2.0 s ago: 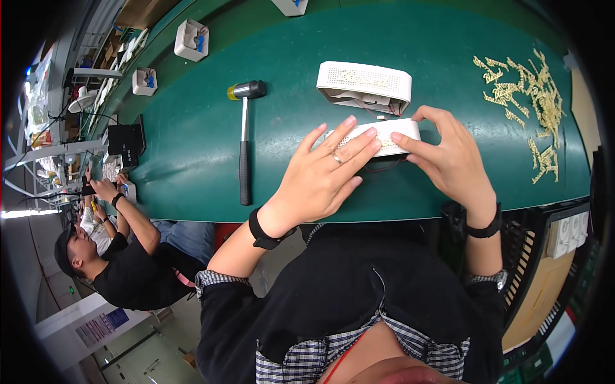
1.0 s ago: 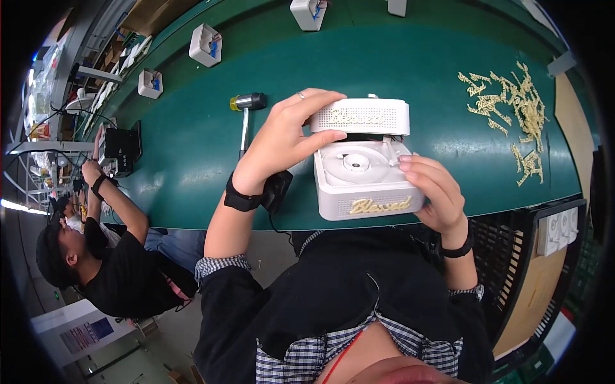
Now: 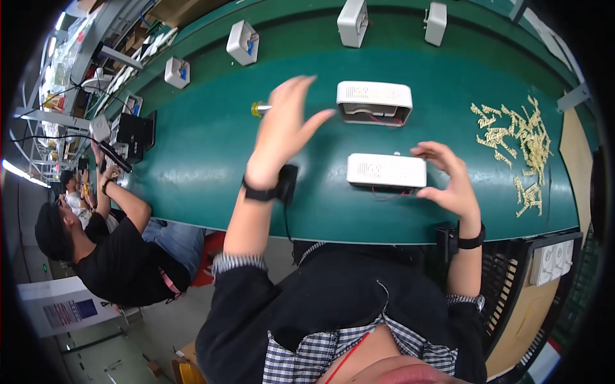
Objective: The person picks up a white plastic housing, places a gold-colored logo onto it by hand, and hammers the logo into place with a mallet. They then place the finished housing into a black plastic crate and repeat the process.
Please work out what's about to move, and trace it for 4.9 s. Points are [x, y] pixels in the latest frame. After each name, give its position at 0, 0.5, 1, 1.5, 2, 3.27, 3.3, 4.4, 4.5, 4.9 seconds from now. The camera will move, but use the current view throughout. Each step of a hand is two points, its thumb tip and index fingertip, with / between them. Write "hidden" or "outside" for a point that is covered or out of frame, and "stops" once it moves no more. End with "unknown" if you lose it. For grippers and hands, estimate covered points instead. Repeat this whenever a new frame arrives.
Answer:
mallet with black and yellow head: [260, 110] [252, 141] [329, 176] [303, 159] [330, 158] [263, 122] [262, 123] [257, 125] stops
white plastic housing: [386, 172] [383, 171] [377, 159] [374, 158] [369, 147] [555, 306] [555, 302] [546, 298] stops
white plastic housing: [374, 102] [374, 102] [374, 102] [374, 102] [374, 102] [565, 306] [564, 302] [555, 307] [561, 302] [549, 320]
left hand: [326, 111]/[312, 80] [250, 178]/[245, 177] [301, 226]/[293, 224] [289, 212]/[282, 213] [302, 207]/[297, 211] [257, 148]/[255, 159] stops
right hand: [413, 191]/[418, 145] [412, 194]/[410, 158] [401, 178]/[410, 149] [400, 178]/[408, 148] [398, 167]/[406, 138] [552, 316]/[571, 300] [552, 316]/[570, 301] [545, 307]/[560, 306] [546, 309]/[566, 310] [546, 319]/[555, 319]

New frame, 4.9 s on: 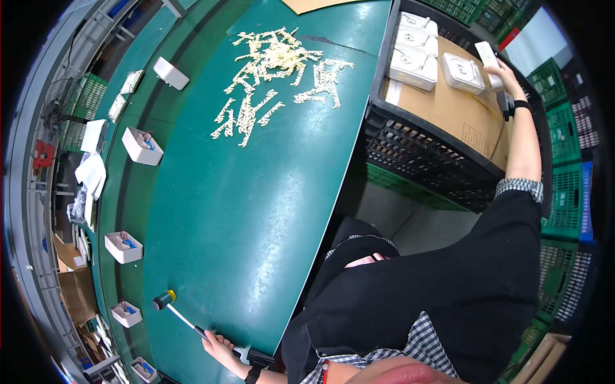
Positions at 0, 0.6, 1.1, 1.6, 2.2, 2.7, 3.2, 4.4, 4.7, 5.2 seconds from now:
mallet with black and yellow head: [186, 322] [184, 313] [201, 318] [194, 319] stops
white plastic housing: [489, 64] [405, 89] [411, 95] stops
white plastic housing: [142, 146] [142, 146] [142, 146] [142, 146] [167, 113] [176, 201] [213, 291] stops
white plastic housing: [171, 73] [171, 73] [171, 73] [171, 73] [200, 44] [203, 176] [245, 293] stops
white plastic housing: [124, 247] [124, 247] [124, 247] [124, 247] [124, 247] [124, 247] [141, 184] [202, 259] [194, 269] [194, 269]
gold script logo: hidden hidden hidden hidden hidden hidden hidden [235, 122] [184, 194] [182, 284]
left hand: [204, 330]/[212, 335] [206, 326]/[214, 330] [218, 333]/[217, 337] [135, 259]/[120, 254] [147, 125]/[140, 141] [184, 219]/[174, 227] [136, 207]/[129, 214] [202, 301]/[183, 279] [187, 304]/[156, 290] [185, 299]/[172, 298]
right hand: [487, 66]/[491, 51] [429, 114]/[414, 74] [465, 54]/[463, 55] unknown

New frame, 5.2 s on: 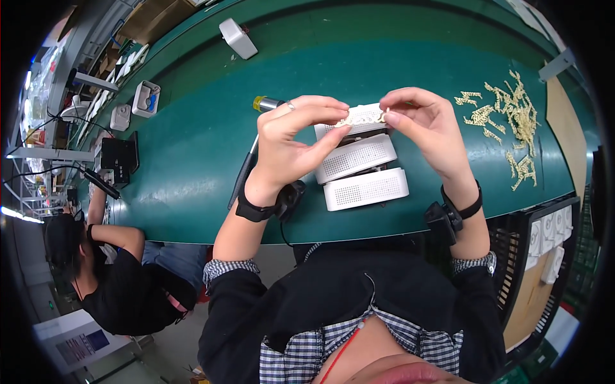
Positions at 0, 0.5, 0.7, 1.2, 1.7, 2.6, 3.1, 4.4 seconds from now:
gold script logo: hidden hidden hidden hidden hidden [409, 95] [357, 153] [350, 157]
left hand: [348, 131]/[345, 114] [348, 129]/[358, 121] [348, 129]/[360, 121] [346, 130]/[361, 121] [334, 147]/[350, 115] [349, 136]/[354, 85] [352, 163]/[368, 152] [294, 172]/[281, 112]
right hand: [387, 121]/[381, 93] [391, 117]/[381, 105] [392, 119]/[379, 107] [392, 121]/[378, 107] [407, 118]/[393, 100] [432, 108]/[430, 103] [401, 160]/[397, 141] [469, 106]/[467, 96]

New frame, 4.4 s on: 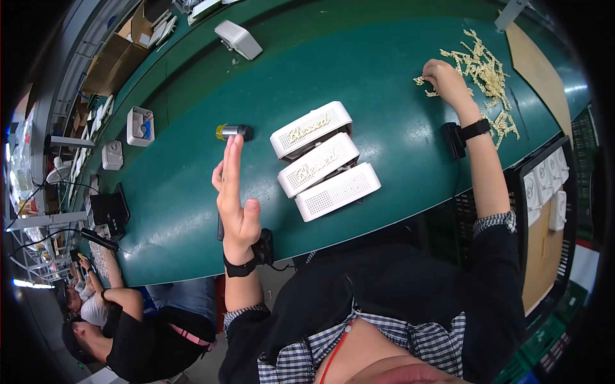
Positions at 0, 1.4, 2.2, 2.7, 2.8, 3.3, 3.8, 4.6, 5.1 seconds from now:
mallet with black and yellow head: [229, 144] [229, 144] [264, 142] [216, 139] [244, 142] [188, 147] [214, 156] [217, 155] [225, 153]
white plastic housing: [310, 130] [310, 130] [300, 108] [297, 109] [297, 109] [323, 113] [561, 225] [554, 209] [553, 214]
gold script logo: [308, 129] [308, 129] [299, 98] [295, 100] [294, 99] [310, 111] [557, 226] hidden hidden
gold script logo: [423, 80] [332, 195] stops
left hand: [255, 196]/[232, 142] [299, 228]/[298, 191] [254, 190]/[258, 193] [240, 182]/[243, 194] [244, 181]/[246, 193] [206, 185]/[215, 196] [217, 180]/[222, 192] [217, 179]/[223, 192] [228, 178]/[231, 190]
right hand: [429, 77]/[424, 68] [376, 185]/[359, 173] [340, 110]/[334, 86] [338, 114]/[332, 87] [338, 115]/[333, 88] [348, 130]/[337, 99] [552, 253]/[566, 240] [548, 228]/[556, 225] [559, 183]/[567, 169]

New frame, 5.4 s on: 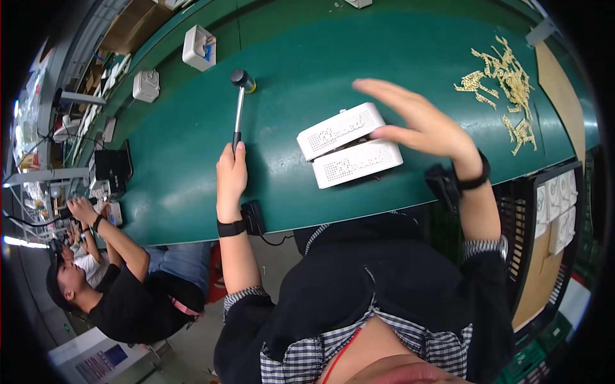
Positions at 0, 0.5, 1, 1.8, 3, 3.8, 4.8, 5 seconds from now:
mallet with black and yellow head: [238, 117] [243, 120] [289, 134] [296, 124] [208, 128] [319, 136] [273, 103] [261, 108]
white plastic housing: [341, 131] [353, 106] [355, 107] [354, 107] [559, 228] [554, 237] stops
white plastic housing: [357, 163] [357, 163] [357, 163] [357, 163] [357, 163] [346, 101] [359, 101] [525, 160]
gold script logo: [340, 131] [355, 101] [355, 103] [354, 103] hidden hidden hidden hidden
gold script logo: [357, 164] [357, 164] [357, 164] [357, 164] hidden hidden hidden [532, 172]
left hand: [239, 143]/[239, 158] [238, 146]/[243, 160] [270, 186]/[273, 197] [283, 171]/[287, 186] [208, 161]/[223, 171] [295, 182]/[291, 197] [260, 141]/[265, 159] [248, 142]/[247, 150]
right hand: [382, 127]/[366, 97] [376, 113]/[370, 82] [381, 120]/[378, 89] [373, 121]/[374, 92] [543, 234]/[552, 225] [365, 119]/[374, 92] [385, 122]/[391, 94] [520, 193]/[542, 180]

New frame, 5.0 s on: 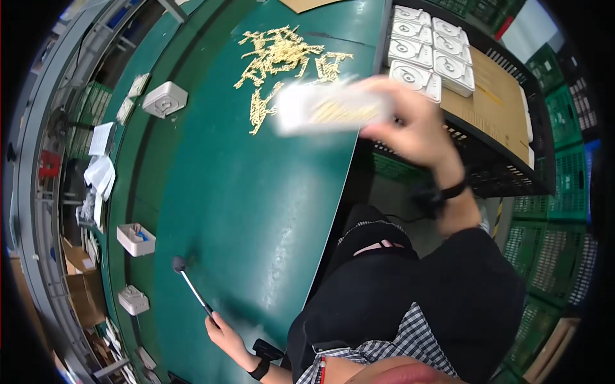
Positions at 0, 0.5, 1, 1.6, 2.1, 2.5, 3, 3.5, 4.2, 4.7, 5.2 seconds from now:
white plastic housing: [332, 108] [465, 101] hidden hidden hidden hidden hidden hidden hidden hidden hidden
white plastic housing: [164, 99] [164, 99] [164, 99] [176, 91] [236, 211] [247, 227] [247, 227] [247, 227] [256, 243] [246, 262] [247, 272]
white plastic housing: [135, 239] [135, 239] [135, 239] [149, 229] [209, 266] [215, 244] [220, 240] [199, 264] [213, 252] [211, 250] [210, 258]
gold script logo: hidden hidden hidden hidden hidden hidden [268, 113] [212, 255] [208, 255] [211, 248] [208, 258]
left hand: [214, 313]/[221, 315] [212, 303]/[213, 309] [141, 260]/[128, 266] [159, 253]/[144, 246] [233, 277]/[216, 282] [231, 263]/[209, 254] [232, 266]/[205, 251] [225, 273]/[191, 255] [218, 259]/[213, 249] [220, 265]/[215, 244] [209, 323]/[186, 300]
right hand: [366, 129]/[365, 90] [478, 122]/[477, 110] [233, 52]/[226, 35] [192, 80]/[176, 71] [261, 214]/[244, 186] [262, 164]/[252, 156] [271, 99]/[263, 96] [222, 240]/[209, 238] [241, 224]/[217, 222] [241, 234]/[214, 218] [269, 119]/[257, 117]

